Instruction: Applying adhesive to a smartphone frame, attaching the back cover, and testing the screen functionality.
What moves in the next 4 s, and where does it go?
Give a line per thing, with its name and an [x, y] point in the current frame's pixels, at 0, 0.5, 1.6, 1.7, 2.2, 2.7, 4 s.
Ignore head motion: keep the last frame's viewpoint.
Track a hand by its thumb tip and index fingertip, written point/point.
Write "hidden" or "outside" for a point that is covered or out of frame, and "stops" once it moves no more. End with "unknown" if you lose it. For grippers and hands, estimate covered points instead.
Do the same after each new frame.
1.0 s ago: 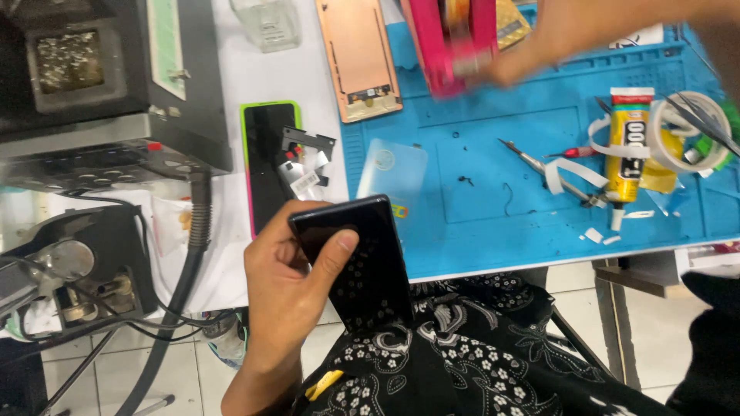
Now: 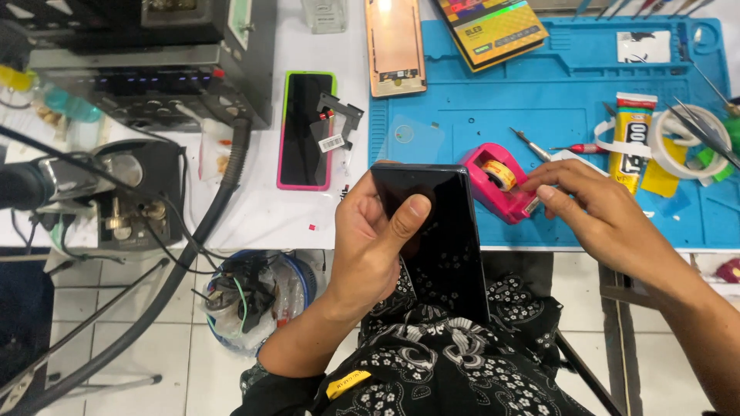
black smartphone: [436, 240] [462, 255] [478, 331] [503, 318] [539, 298] [542, 305] [556, 324]
left hand: [423, 201]/[421, 173] [463, 225]/[453, 208] [484, 321]/[497, 293] [524, 313]/[526, 280] [568, 305]/[545, 269] [554, 300]/[519, 303] [557, 320]/[526, 323]
right hand: [541, 193]/[521, 194] [554, 207]/[556, 212] [573, 334]/[580, 246] [583, 329]/[594, 224] [566, 284]/[599, 215] [594, 297]/[606, 210] [582, 278]/[583, 243]

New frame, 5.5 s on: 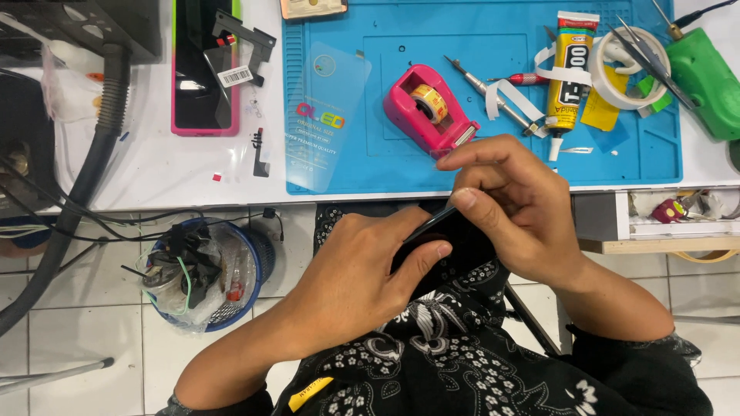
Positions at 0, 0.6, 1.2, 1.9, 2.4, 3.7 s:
black smartphone: [449, 246] [450, 244] [445, 249] [438, 252] [431, 246] [459, 258]
left hand: [443, 244]/[427, 245] [446, 240]/[430, 244] [443, 243]/[425, 245] [446, 250]/[427, 246] [441, 244]/[417, 252] [458, 251]/[428, 258]
right hand: [464, 195]/[452, 162] [468, 202]/[451, 170] [469, 208]/[446, 175] [463, 201]/[438, 185] [471, 214]/[443, 176] [463, 174]/[433, 164]

